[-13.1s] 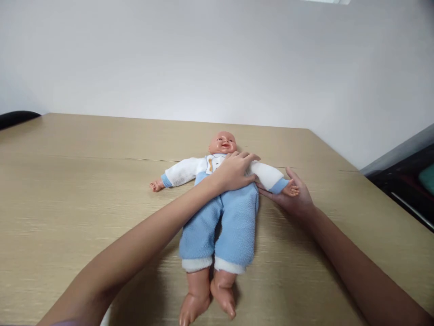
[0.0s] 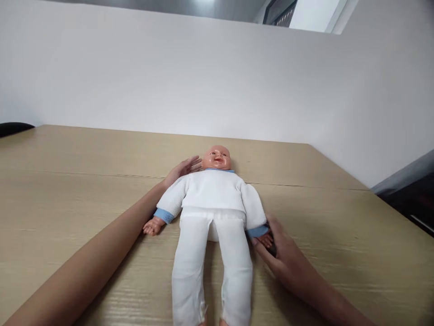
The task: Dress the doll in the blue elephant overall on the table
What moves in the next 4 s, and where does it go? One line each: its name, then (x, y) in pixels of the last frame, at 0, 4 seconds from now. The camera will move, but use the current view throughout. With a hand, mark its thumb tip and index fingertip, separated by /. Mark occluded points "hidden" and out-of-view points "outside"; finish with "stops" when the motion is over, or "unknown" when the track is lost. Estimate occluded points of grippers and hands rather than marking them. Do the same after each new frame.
right hand: (255, 237)/(254, 215) (265, 221)/(267, 202)

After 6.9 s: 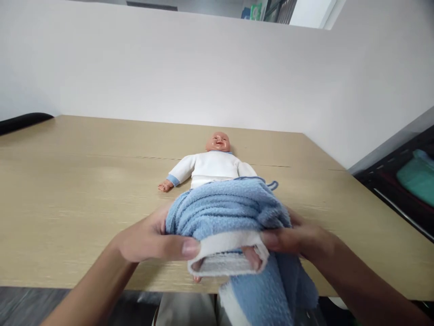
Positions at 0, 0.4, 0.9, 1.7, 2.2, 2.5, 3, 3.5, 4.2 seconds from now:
blue elephant overall: (236, 231) (227, 246) (223, 229) (219, 245) (215, 252) (214, 251) (214, 228) (219, 221) (223, 229)
left hand: (201, 245)/(194, 251) (222, 258)/(218, 238) (213, 215)/(213, 219) (204, 239)/(204, 223) (197, 248)/(198, 238) (196, 252)/(192, 229) (196, 224)/(195, 213) (197, 216)/(196, 203) (224, 220)/(224, 204)
right hand: (259, 240)/(228, 219) (228, 257)/(218, 229) (230, 223)/(230, 219) (225, 234)/(234, 235) (221, 246)/(218, 236) (222, 250)/(210, 226) (222, 233)/(215, 221) (236, 208)/(235, 204) (240, 238)/(235, 223)

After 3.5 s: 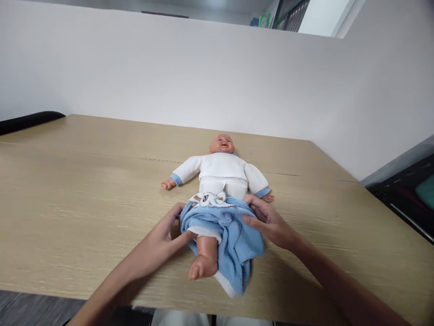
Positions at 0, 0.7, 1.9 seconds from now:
blue elephant overall: (224, 231) (228, 240) (237, 237)
left hand: (201, 226)/(199, 211) (230, 231)/(230, 213) (250, 219)/(244, 216)
right hand: (242, 219)/(241, 214) (246, 252)/(241, 234) (264, 259)/(252, 250)

